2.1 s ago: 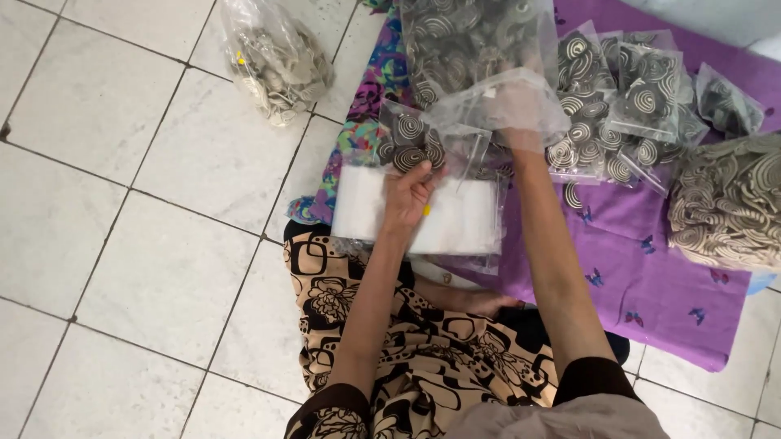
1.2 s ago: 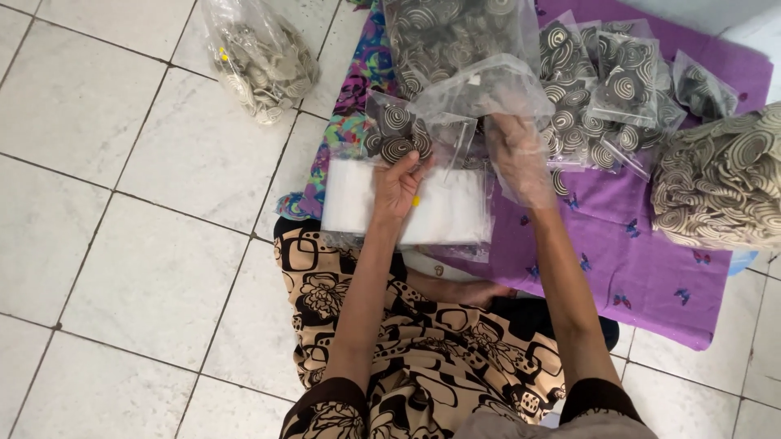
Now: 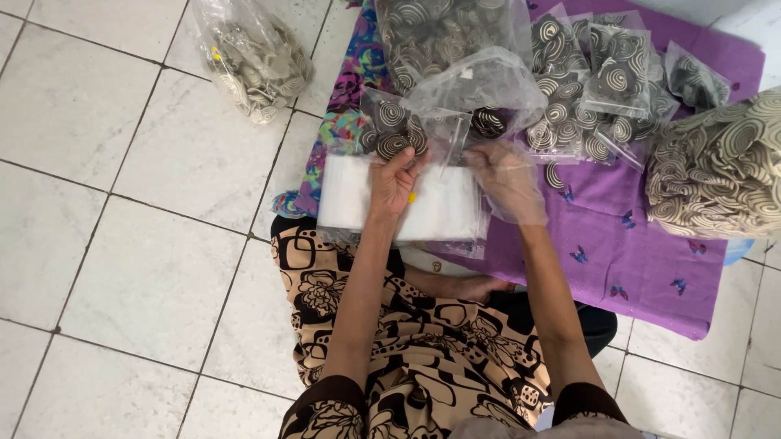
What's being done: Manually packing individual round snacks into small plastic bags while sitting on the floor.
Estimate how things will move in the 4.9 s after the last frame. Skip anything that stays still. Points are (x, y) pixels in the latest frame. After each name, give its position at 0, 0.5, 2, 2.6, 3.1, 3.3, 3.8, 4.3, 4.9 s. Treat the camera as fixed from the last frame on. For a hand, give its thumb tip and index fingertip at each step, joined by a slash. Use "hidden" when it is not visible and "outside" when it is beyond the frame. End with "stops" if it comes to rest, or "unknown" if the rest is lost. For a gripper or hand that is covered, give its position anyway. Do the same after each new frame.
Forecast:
small clear zip bag of spiral snacks: (408, 129) (410, 127) (408, 129) (409, 128) (410, 129) (412, 130) (413, 130) (416, 135) (430, 143)
left hand: (414, 152)/(405, 135) (415, 148)/(407, 134) (414, 150)/(406, 134) (415, 150)/(407, 135) (416, 148)/(408, 135) (418, 148)/(410, 135) (418, 150)/(409, 137) (421, 153)/(409, 139) (438, 163)/(427, 150)
right hand: (468, 162)/(465, 153) (459, 161)/(460, 151) (490, 165)/(499, 161) (495, 119)/(497, 128) (489, 115)/(491, 111) (491, 135)/(493, 114) (465, 155)/(476, 134) (463, 154)/(461, 151) (469, 157)/(471, 151)

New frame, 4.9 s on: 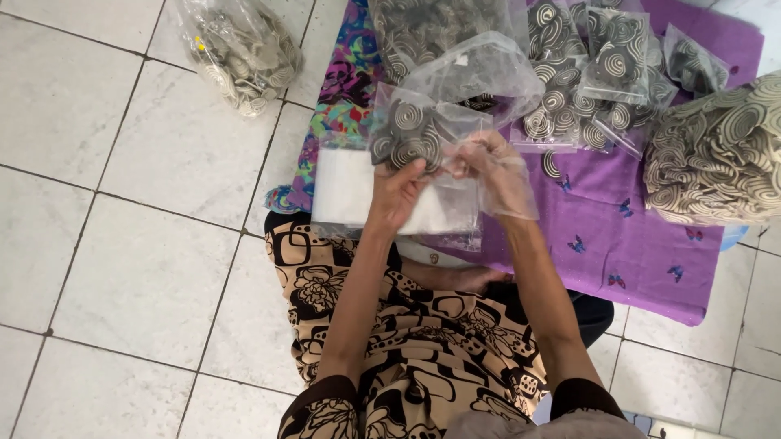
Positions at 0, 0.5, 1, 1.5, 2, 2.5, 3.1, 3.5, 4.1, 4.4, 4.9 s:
small clear zip bag of spiral snacks: (423, 135) (436, 167) (433, 163) (429, 159) stops
left hand: (431, 156)/(420, 142) (421, 175)/(371, 132) (454, 195)/(462, 125) (460, 180)/(451, 124) stops
right hand: (463, 148)/(465, 142) (472, 155)/(469, 146) (480, 133)/(460, 140) (507, 122)/(507, 109) (494, 114)/(494, 109) (506, 110)/(506, 101) (492, 119)/(487, 109) (489, 122)/(485, 117) (475, 113)/(482, 103) (476, 116)/(479, 105) (464, 119)/(478, 101)

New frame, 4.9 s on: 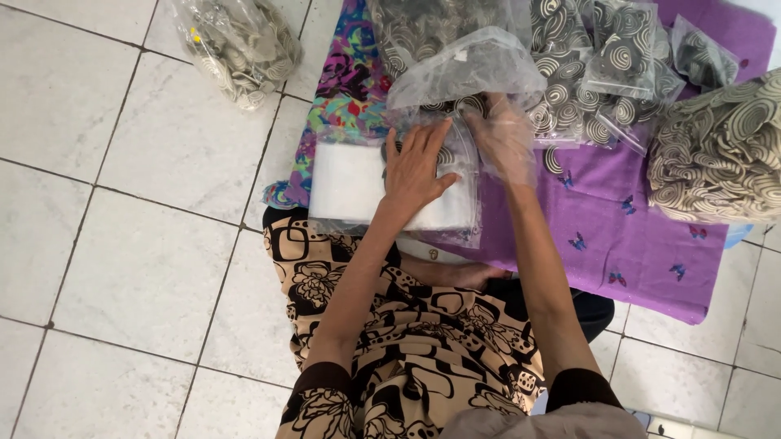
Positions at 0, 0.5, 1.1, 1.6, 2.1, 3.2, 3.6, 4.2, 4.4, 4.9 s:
round black-and-white spiral snack: hidden (492, 117) (480, 142) (458, 150) (460, 149) (460, 167) (456, 166) (455, 163) stops
left hand: (455, 174)/(448, 120) (456, 173)/(447, 120) (456, 176)/(447, 120) (459, 186)/(451, 124) (459, 185)/(451, 122) (459, 191)/(453, 122) (460, 191)/(452, 122) (462, 182)/(446, 125) stops
right hand: (465, 114)/(479, 96) (495, 117)/(500, 101) (487, 138)/(479, 128) (476, 148)/(467, 141) (464, 145)/(457, 129) (471, 158)/(470, 135) (464, 160)/(460, 121) (497, 143)/(492, 124) (486, 150)/(489, 120) (483, 153)/(486, 121)

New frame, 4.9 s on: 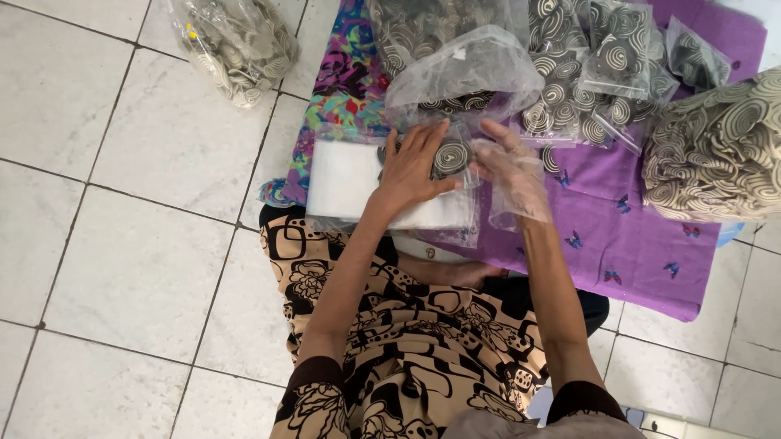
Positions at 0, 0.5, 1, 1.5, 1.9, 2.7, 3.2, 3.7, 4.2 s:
small clear zip bag of spiral snacks: (427, 156) (429, 158) (427, 164) (425, 168) (427, 167) (429, 173) (443, 149) stops
round black-and-white spiral snack: (450, 156) (453, 154) (450, 159) (447, 164) (445, 168) (453, 161) (471, 148) (467, 140) (459, 135)
left hand: (464, 184)/(447, 122) (465, 184)/(449, 124) (446, 152)/(442, 121) (445, 155)/(445, 126) (446, 186)/(453, 129) (463, 220)/(464, 208) (459, 166)/(452, 161) (449, 160)/(444, 158) (447, 159)/(447, 157)
right hand: (482, 151)/(484, 119) (484, 149)/(486, 123) (475, 144)/(470, 118) (472, 143)/(461, 120) (472, 146)/(458, 125) (465, 156)/(466, 113) (490, 148)/(500, 113) (503, 137)/(506, 116) (510, 121)/(506, 103)

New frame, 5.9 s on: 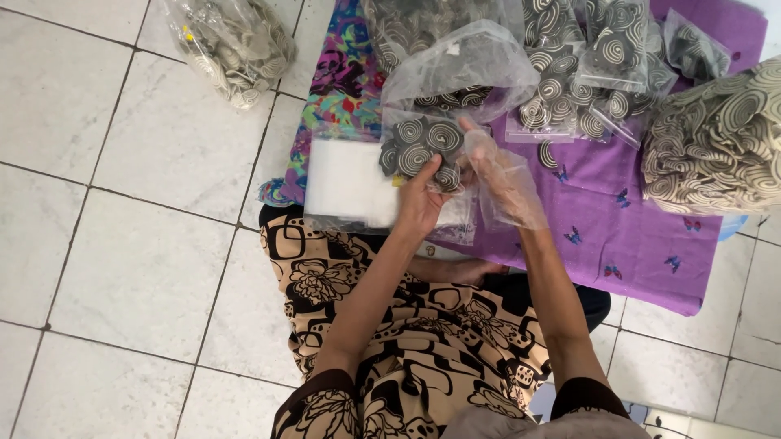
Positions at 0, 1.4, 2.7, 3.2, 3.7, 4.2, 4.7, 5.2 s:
small clear zip bag of spiral snacks: (428, 150) (430, 152) (430, 151) (439, 153) (487, 136) (464, 143) (469, 144) (471, 140)
round black-and-white spiral snack: (444, 137) (442, 136) (441, 138) (452, 140) (504, 125) (487, 138) stops
left hand: (436, 157)/(444, 159) (437, 160)/(439, 160) (444, 159)/(444, 162) (446, 165)/(448, 162) (436, 158)/(434, 138) (451, 144)/(451, 145) (468, 144)/(470, 151) (463, 149)/(467, 153)
right hand: (466, 154)/(460, 119) (475, 162)/(475, 153) (475, 156)/(477, 157) (475, 146)/(476, 146) (528, 141)/(527, 142) (504, 160)/(510, 162) (517, 145)/(518, 150) (518, 149)/(514, 152)

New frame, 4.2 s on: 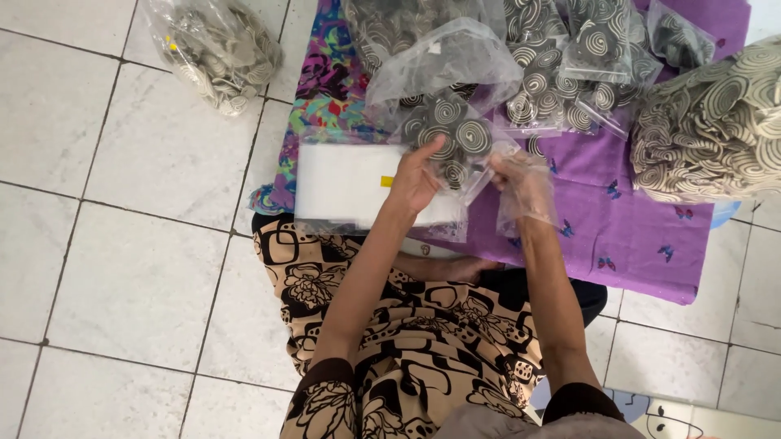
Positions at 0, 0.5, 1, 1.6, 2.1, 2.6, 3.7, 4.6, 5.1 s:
small clear zip bag of spiral snacks: (450, 141) (456, 142) (458, 138) (455, 137) (453, 134) (454, 134) (453, 136) (522, 132) (534, 158)
left hand: (438, 143)/(439, 144) (455, 142)/(458, 149) (450, 147)/(455, 151) (449, 145)/(453, 143) (448, 143)/(452, 143) (450, 144)/(452, 143) (452, 152)/(449, 142) (509, 175)/(515, 160) (532, 163)/(530, 155)
right hand: (491, 156)/(496, 158) (504, 140)/(505, 146) (504, 145)/(501, 148) (490, 152)/(490, 154) (484, 168)/(483, 164) (487, 158)/(483, 159) (481, 166)/(479, 166) (555, 158)/(555, 160) (555, 168)/(559, 171)

